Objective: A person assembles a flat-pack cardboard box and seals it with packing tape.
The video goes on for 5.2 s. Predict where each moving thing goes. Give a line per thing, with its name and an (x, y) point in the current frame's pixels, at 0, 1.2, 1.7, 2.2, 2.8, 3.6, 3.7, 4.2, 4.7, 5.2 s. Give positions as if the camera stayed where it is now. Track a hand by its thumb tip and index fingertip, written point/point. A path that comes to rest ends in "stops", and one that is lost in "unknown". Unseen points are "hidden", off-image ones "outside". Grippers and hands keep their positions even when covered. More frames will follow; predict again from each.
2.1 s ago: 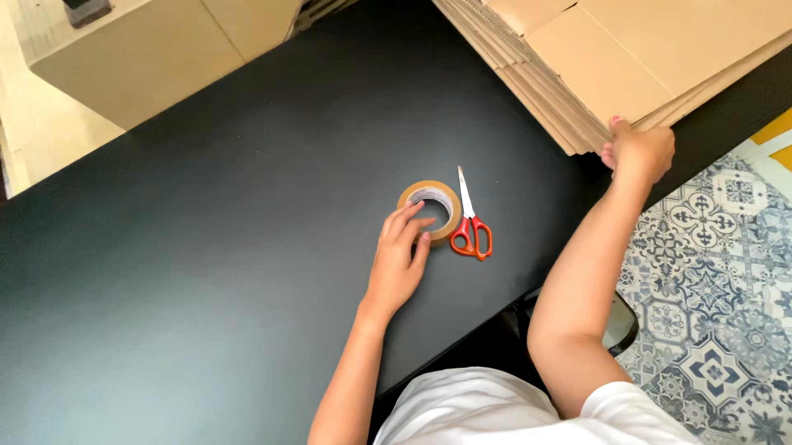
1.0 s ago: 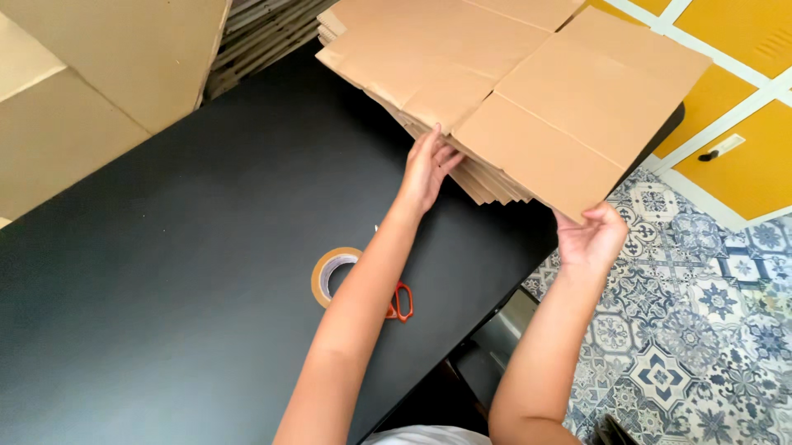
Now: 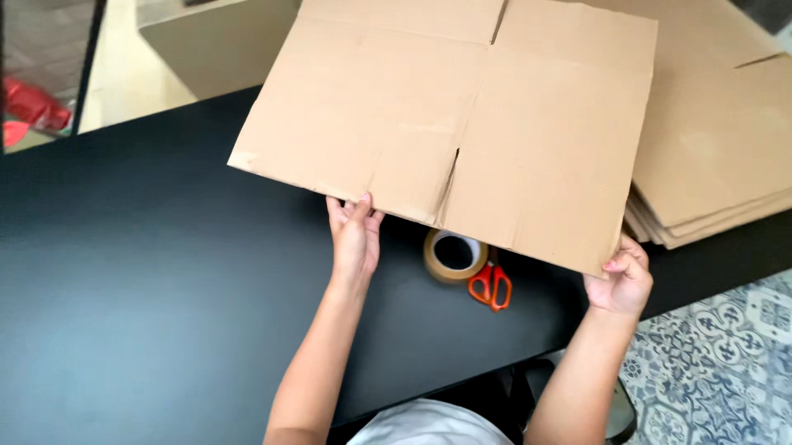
brown cardboard box: (458, 124) (242, 228) (244, 232) (251, 241) (227, 241) (226, 235) (226, 234) (189, 243) (308, 210) (290, 215)
left hand: (367, 196)/(338, 176) (244, 320)/(209, 324) (245, 331)/(219, 325) (186, 389)/(116, 384) (166, 360)/(74, 359) (164, 357)/(75, 363) (162, 356)/(73, 364) (134, 344)/(0, 396) (146, 357)/(123, 340) (164, 352)/(137, 347)
right hand: (607, 268)/(606, 248) (406, 256)/(408, 240) (405, 259)/(410, 245) (372, 296)/(390, 257) (369, 300)/(391, 260) (367, 299)/(385, 257) (370, 296)/(386, 254) (378, 290)/(394, 258) (435, 273)/(437, 269) (433, 270)/(438, 267)

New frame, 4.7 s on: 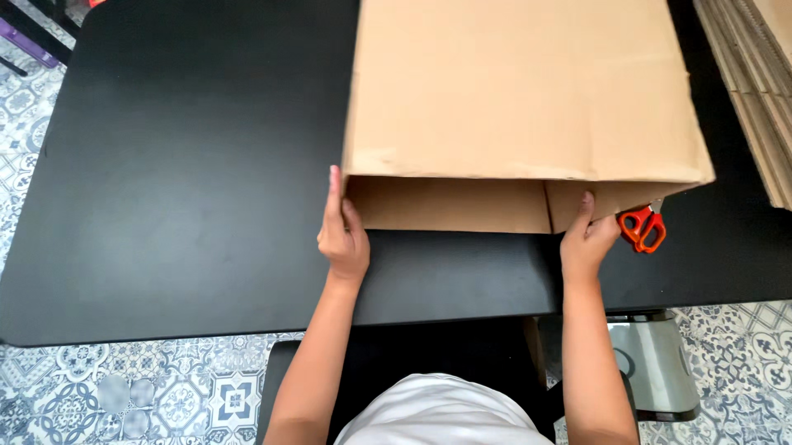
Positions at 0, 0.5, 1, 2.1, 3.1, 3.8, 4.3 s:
brown cardboard box: (514, 99) (480, 104) (495, 99) (464, 85) (461, 82) (469, 64) (459, 64)
left hand: (342, 199)/(334, 175) (332, 209)/(315, 195) (358, 194)/(345, 174) (392, 170)/(343, 128) (236, 144)/(256, 98) (371, 152)/(331, 42) (353, 133)/(330, 77)
right hand: (589, 206)/(587, 204) (587, 202)/(590, 201) (588, 200)/(588, 196) (572, 202)/(569, 205) (599, 167)/(595, 148) (563, 143)/(616, 42) (534, 115)/(584, 80)

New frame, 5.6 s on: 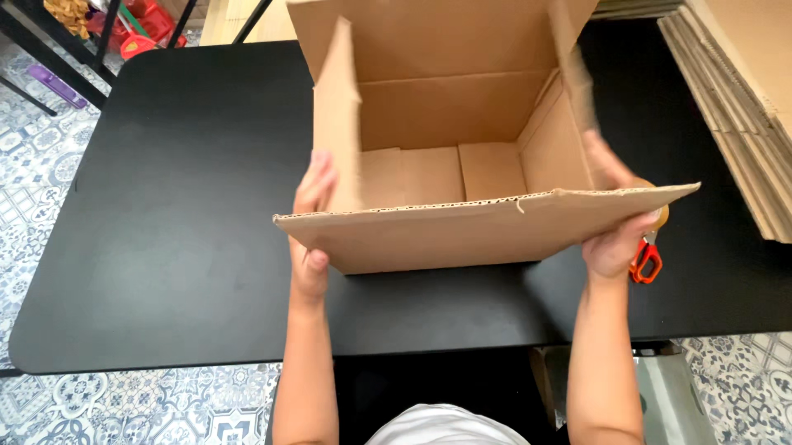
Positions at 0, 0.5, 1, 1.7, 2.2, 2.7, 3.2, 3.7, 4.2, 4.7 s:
brown cardboard box: (452, 155) (444, 176) (444, 175) (448, 180) (447, 182) (439, 186) stops
roll of brown packing tape: (651, 208) (651, 208) (651, 208) (651, 208) (651, 208) (651, 208) (651, 208) (635, 203) (700, 181) (637, 190)
left hand: (319, 255)/(337, 171) (322, 225)/(279, 175) (375, 133)/(321, 43) (408, 205)/(399, 159) (405, 205)/(386, 155) (392, 213)/(382, 168) (386, 210)/(381, 170) (389, 213)/(384, 169) (390, 213)/(381, 165) (430, 203)/(432, 151)
right hand: (655, 222)/(594, 145) (573, 216)/(599, 160) (571, 218)/(564, 180) (579, 213)/(583, 169) (575, 216)/(586, 165) (563, 211)/(571, 164) (623, 212)/(603, 192) (614, 220)/(626, 210) (701, 226)/(690, 213) (613, 251)/(618, 226)

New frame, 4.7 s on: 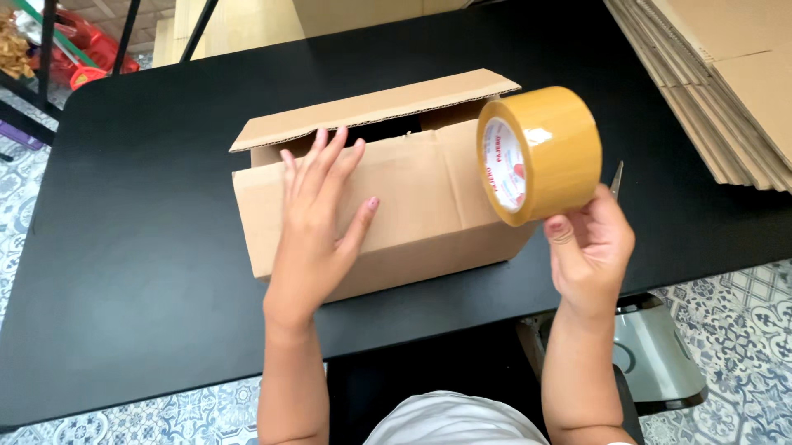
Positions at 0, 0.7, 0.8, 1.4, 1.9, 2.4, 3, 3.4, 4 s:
roll of brown packing tape: (540, 155) (426, 185) (426, 185) (425, 181) (423, 186) (424, 189) (424, 189) (423, 188) (417, 188)
left hand: (372, 195)/(365, 143) (423, 203)/(400, 182) (421, 204)/(402, 189) (405, 209)/(408, 217) (409, 212)/(399, 199) (411, 221)/(400, 189) (412, 217)/(389, 176) (380, 207)/(385, 197) (368, 193)/(375, 200)
right hand: (556, 217)/(560, 191) (441, 229)/(443, 217) (441, 231)/(443, 219) (435, 231)/(447, 220) (433, 236)/(447, 222) (433, 238)/(447, 226) (433, 239)/(447, 227) (433, 238)/(446, 225) (427, 236)/(440, 223)

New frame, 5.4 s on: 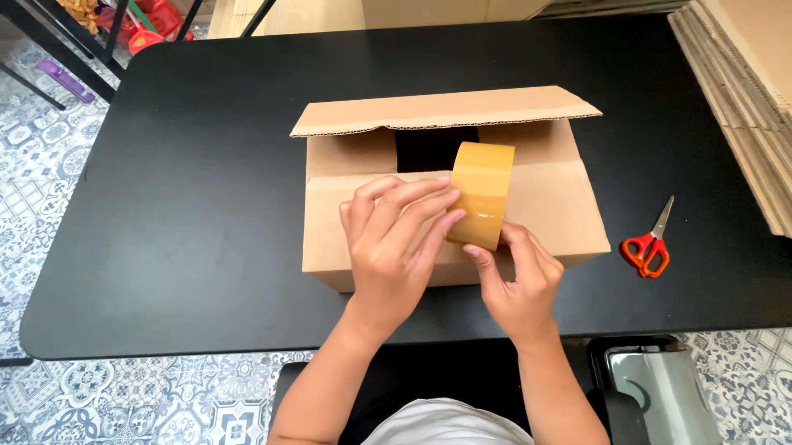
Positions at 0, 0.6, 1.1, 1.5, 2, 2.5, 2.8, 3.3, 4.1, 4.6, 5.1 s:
brown cardboard box: (445, 185) (445, 185) (445, 185) (445, 185) (445, 185) (445, 185) (445, 185) (444, 179) (441, 171) stops
roll of brown packing tape: (480, 195) (480, 195) (479, 197) (479, 195) (489, 188) (475, 181) (487, 133) (426, 83) (390, 134) (374, 131) (364, 135)
left hand: (453, 201)/(454, 196) (454, 201)/(453, 202) (453, 200)/(450, 202) (459, 220)/(453, 220) (480, 248)/(460, 244) (465, 187)/(448, 174) (398, 123)/(362, 98) (339, 99)/(312, 91) (315, 155)/(281, 145) (271, 174)/(248, 176) (276, 182)/(257, 185)
right hand: (474, 242)/(488, 232) (468, 242)/(484, 233) (466, 243)/(485, 235) (464, 244)/(484, 237) (482, 237)/(493, 229) (463, 228)/(499, 213) (490, 141)/(533, 101) (471, 85)/(434, 27) (419, 143)/(416, 95) (403, 136)/(390, 83) (389, 141)/(369, 87)

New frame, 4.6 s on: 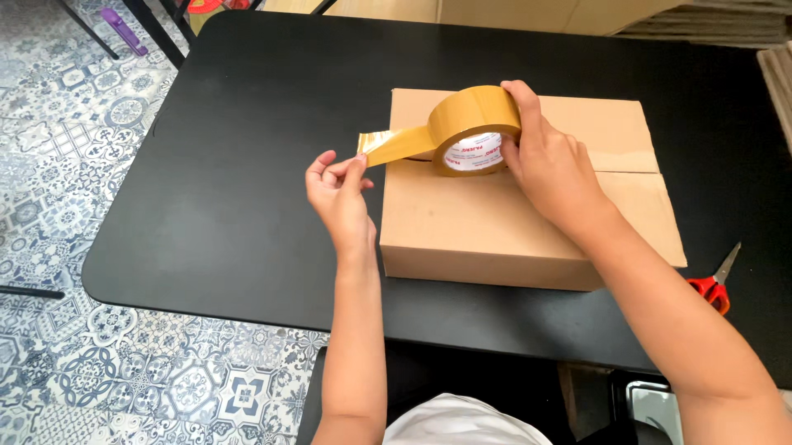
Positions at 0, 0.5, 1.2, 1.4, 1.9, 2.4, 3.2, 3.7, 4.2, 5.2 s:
roll of brown packing tape: (475, 131) (464, 133) (464, 133) (463, 133) (464, 133) (466, 131) (625, 144) (748, 160) (721, 178) (695, 190)
left hand: (360, 157)/(334, 155) (361, 166)/(338, 165) (380, 170)/(370, 168) (379, 184)/(372, 167) (402, 183)/(389, 154) (429, 185)/(397, 103) (418, 182)/(406, 116) (422, 177)/(406, 108) (426, 177)/(410, 111) (431, 174)/(400, 130)
right hand: (508, 140)/(508, 86) (496, 144)/(488, 87) (492, 146)/(487, 87) (494, 147)/(489, 89) (496, 148)/(489, 88) (497, 150)/(490, 87) (674, 149)/(631, 88) (784, 153)/(766, 96) (759, 173)/(734, 128) (719, 190)/(705, 148)

